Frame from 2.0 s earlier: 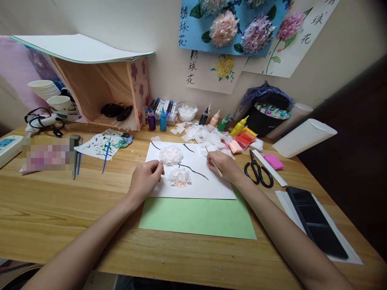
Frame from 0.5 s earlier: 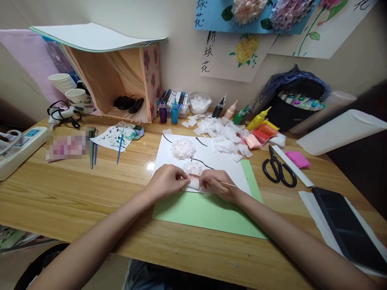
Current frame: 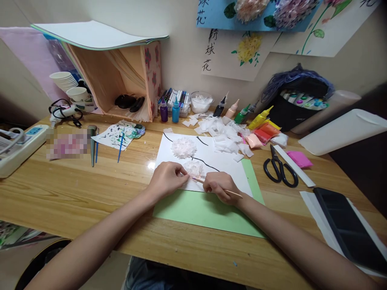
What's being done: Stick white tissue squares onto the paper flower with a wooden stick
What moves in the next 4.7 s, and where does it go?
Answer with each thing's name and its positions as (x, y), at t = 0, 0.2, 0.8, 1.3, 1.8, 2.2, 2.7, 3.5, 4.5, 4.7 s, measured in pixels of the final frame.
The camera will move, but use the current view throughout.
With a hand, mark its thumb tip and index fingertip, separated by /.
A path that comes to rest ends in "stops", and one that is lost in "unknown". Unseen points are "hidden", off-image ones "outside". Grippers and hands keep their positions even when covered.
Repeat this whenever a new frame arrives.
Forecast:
wooden craft stick: (216, 187) (217, 191) (217, 192) (214, 189) (212, 186) (206, 160) (212, 179) (203, 156) (208, 169) (207, 156)
left hand: (189, 175)/(187, 178) (190, 175)/(187, 178) (191, 177)/(192, 178) (187, 167)/(182, 173) (180, 164)/(179, 166) stops
right hand: (212, 183)/(208, 196) (210, 188)/(207, 198) (213, 189)/(209, 198) (206, 185)/(203, 194) (205, 181)/(202, 191) (197, 148)/(201, 169) (204, 169)/(205, 188) (193, 147)/(198, 168) (198, 156)/(204, 179) (197, 146)/(200, 165)

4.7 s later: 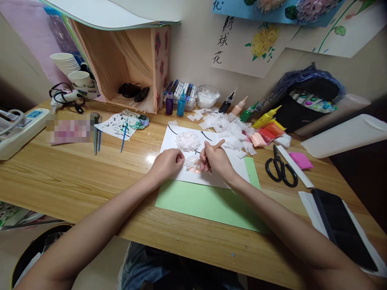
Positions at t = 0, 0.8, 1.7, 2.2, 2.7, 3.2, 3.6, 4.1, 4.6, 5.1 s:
wooden craft stick: (212, 151) (215, 178) (208, 159) (236, 152) (240, 152) (248, 145) (250, 152) (256, 157) (221, 176) (220, 175)
white tissue square: hidden hidden hidden hidden hidden hidden (236, 147) (230, 158) (203, 177) (203, 176)
clump of white tissue squares: hidden hidden (230, 139) (230, 139) (233, 138) (234, 144) (225, 148) stops
right hand: (203, 140)/(204, 159) (207, 168)/(205, 185) (200, 146)/(203, 168) (226, 146)/(228, 143) (234, 144)/(233, 143) (235, 142)/(237, 142) (244, 159)/(246, 155) (241, 163)/(244, 162) (210, 178)/(210, 176) (208, 178)/(210, 174)

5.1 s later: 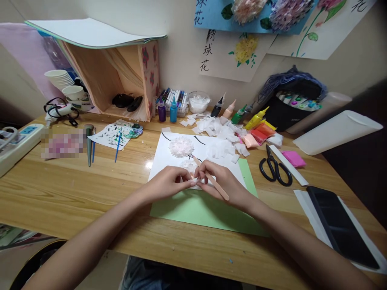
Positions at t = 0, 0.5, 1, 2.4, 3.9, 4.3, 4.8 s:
wooden craft stick: (212, 180) (215, 183) (210, 181) (200, 171) (203, 176) (202, 177) (195, 156)
white tissue square: (195, 182) (190, 183) (190, 181) (184, 171) (185, 173) (185, 174) hidden
left hand: (198, 182)/(194, 188) (184, 186)/(182, 187) (186, 180)/(186, 180) (182, 169)/(179, 170) stops
right hand: (200, 183)/(202, 180) (209, 176)/(206, 192) (200, 177)/(199, 188) (189, 159)/(194, 178) (194, 168)/(195, 188) (192, 167)/(195, 185) (183, 149)/(187, 164)

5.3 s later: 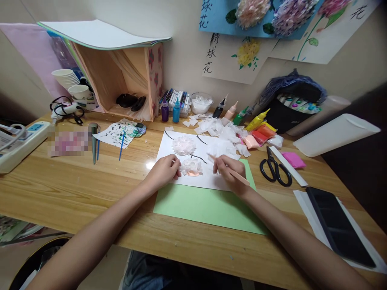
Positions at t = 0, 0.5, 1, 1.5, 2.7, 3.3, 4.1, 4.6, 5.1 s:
wooden craft stick: (229, 170) (227, 162) (234, 165) (217, 182) (212, 182) (212, 183) (211, 192) (208, 186) (204, 160)
white tissue square: hidden (215, 158) (211, 160) (196, 180) (192, 180) (192, 179) (192, 179) (188, 178) hidden
left hand: (181, 161)/(180, 168) (179, 154)/(174, 169) (185, 157)/(180, 170) (197, 178)/(192, 183) (188, 180)/(188, 183) (188, 172)/(184, 176) (185, 171)/(182, 175) (184, 162)/(178, 170) (180, 161)/(178, 166)
right hand: (217, 160)/(216, 173) (216, 160)/(221, 161) (216, 162)/(226, 162) (201, 183)/(211, 181) (203, 175)/(196, 184) (205, 176)/(197, 183) (202, 185)/(197, 193) (198, 182)/(195, 187) (191, 156)/(191, 172)

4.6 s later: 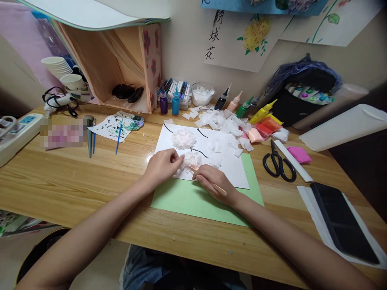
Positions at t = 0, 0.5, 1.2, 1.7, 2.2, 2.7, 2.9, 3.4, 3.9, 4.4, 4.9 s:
wooden craft stick: (208, 180) (204, 154) (201, 152) (198, 154) (203, 152) (201, 153) (197, 146) (224, 144) (229, 161) (241, 161) (218, 166)
white tissue square: hidden hidden hidden hidden hidden hidden hidden hidden (215, 161) (215, 164) (200, 174)
left hand: (183, 156)/(177, 165) (179, 155)/(176, 160) (179, 157)/(177, 162) (179, 157)/(177, 162) (179, 157)/(176, 162) (179, 157)/(176, 162) (179, 157)/(176, 163) (178, 157)/(176, 163) (178, 156)/(175, 163) (179, 151)/(176, 160) (194, 173)/(190, 176)
right hand: (197, 177)/(194, 182) (190, 149)/(190, 166) (188, 159)/(191, 164) (189, 158)/(190, 162) (196, 158)/(194, 163) (193, 158)/(191, 162) (189, 149)/(190, 157) (218, 148)/(210, 146) (221, 165)/(220, 166) (224, 165)/(228, 164) (206, 171)/(209, 170)

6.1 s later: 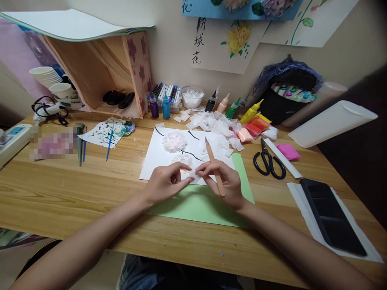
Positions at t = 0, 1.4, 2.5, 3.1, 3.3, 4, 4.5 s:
wooden craft stick: (215, 168) (208, 166) (216, 153) (219, 171) (219, 169) (213, 167) (211, 161)
white tissue square: (194, 172) (191, 176) (196, 168) (193, 167) (193, 167) (191, 166) (190, 165)
left hand: (190, 179)/(190, 170) (188, 176)/(186, 182) (191, 169)/(188, 177) (189, 167)/(185, 174) (190, 166)/(187, 173) (189, 165)/(185, 170) (164, 145)/(166, 156)
right hand: (202, 175)/(205, 176) (204, 174)/(207, 175) (208, 158)/(206, 159) (223, 162)/(215, 180) (221, 160)/(214, 178) (215, 157)/(208, 175) (210, 147)/(210, 167)

